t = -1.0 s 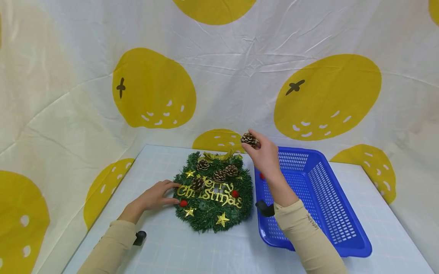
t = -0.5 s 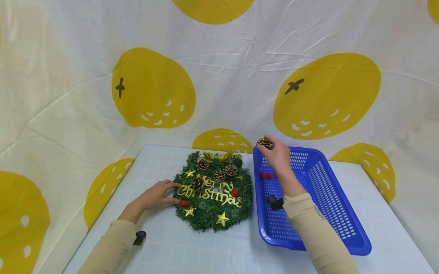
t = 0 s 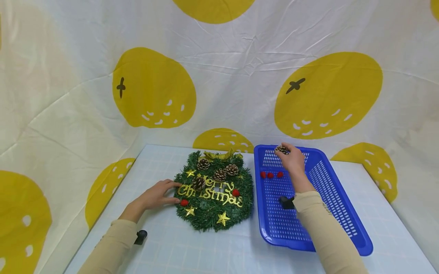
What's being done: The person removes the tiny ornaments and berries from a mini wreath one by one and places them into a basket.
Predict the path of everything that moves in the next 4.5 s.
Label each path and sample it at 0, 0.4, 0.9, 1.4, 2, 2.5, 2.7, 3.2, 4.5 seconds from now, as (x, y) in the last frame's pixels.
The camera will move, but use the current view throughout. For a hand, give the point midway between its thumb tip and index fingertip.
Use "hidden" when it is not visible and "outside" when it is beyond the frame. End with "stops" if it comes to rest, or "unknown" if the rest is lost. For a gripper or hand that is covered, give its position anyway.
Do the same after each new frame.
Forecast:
brown pine cone: (283, 150) (292, 160) (293, 167) (292, 176) stops
right hand: (281, 147) (291, 159) (292, 168) (291, 163) (260, 156) (228, 170) (218, 176) (207, 180) (192, 183)

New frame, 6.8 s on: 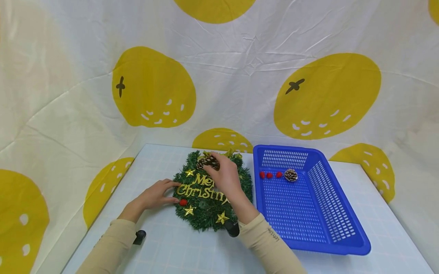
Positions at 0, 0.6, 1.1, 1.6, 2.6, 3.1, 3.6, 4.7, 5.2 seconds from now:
brown pine cone: (211, 161) (230, 147) (252, 142) (263, 145) (274, 154) (274, 161) (273, 164) (273, 169) (273, 169)
right hand: (206, 160) (223, 143) (245, 140) (258, 142) (271, 153) (272, 161) (272, 162) (232, 154) (211, 169)

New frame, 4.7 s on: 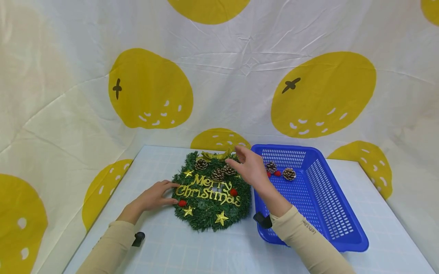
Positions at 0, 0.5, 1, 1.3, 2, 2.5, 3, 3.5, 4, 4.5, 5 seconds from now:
red berry: (182, 203) (182, 203) (182, 203) (182, 203) (181, 203) (180, 203) (180, 202) (187, 191) (201, 169) (213, 154) (233, 142)
right hand: (230, 154) (209, 169) (188, 186) (178, 197) (176, 206) (178, 208) (177, 206) (183, 192) (197, 169) (210, 152) (230, 142)

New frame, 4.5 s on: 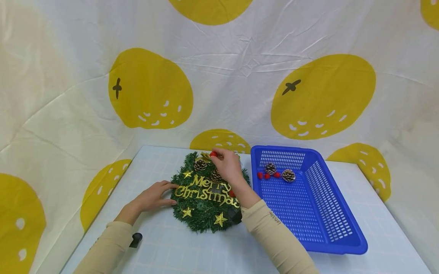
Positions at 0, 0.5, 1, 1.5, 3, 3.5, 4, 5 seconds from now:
red berry: (213, 155) (233, 143) (257, 143) (263, 151) (260, 164) (264, 192) stops
right hand: (210, 153) (230, 142) (254, 142) (261, 150) (259, 164) (259, 157) (246, 147) (218, 168)

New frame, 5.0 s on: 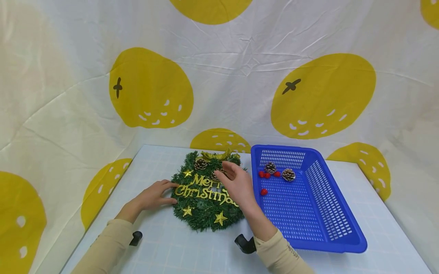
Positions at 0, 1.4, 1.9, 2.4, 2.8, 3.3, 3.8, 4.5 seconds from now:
red berry: (233, 192) (233, 192) (232, 192) (232, 192) (232, 191) (226, 184) (225, 173) (235, 153)
right hand: (218, 167) (228, 186) (230, 189) (231, 190) (230, 188) (223, 181) (221, 170) (231, 151)

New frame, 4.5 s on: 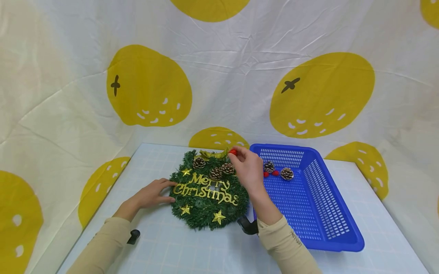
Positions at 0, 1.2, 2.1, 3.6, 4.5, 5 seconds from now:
red berry: (233, 152) (270, 143) (276, 157) hidden hidden (277, 168)
right hand: (229, 150) (269, 141) (277, 157) (276, 151) (247, 139) (232, 142)

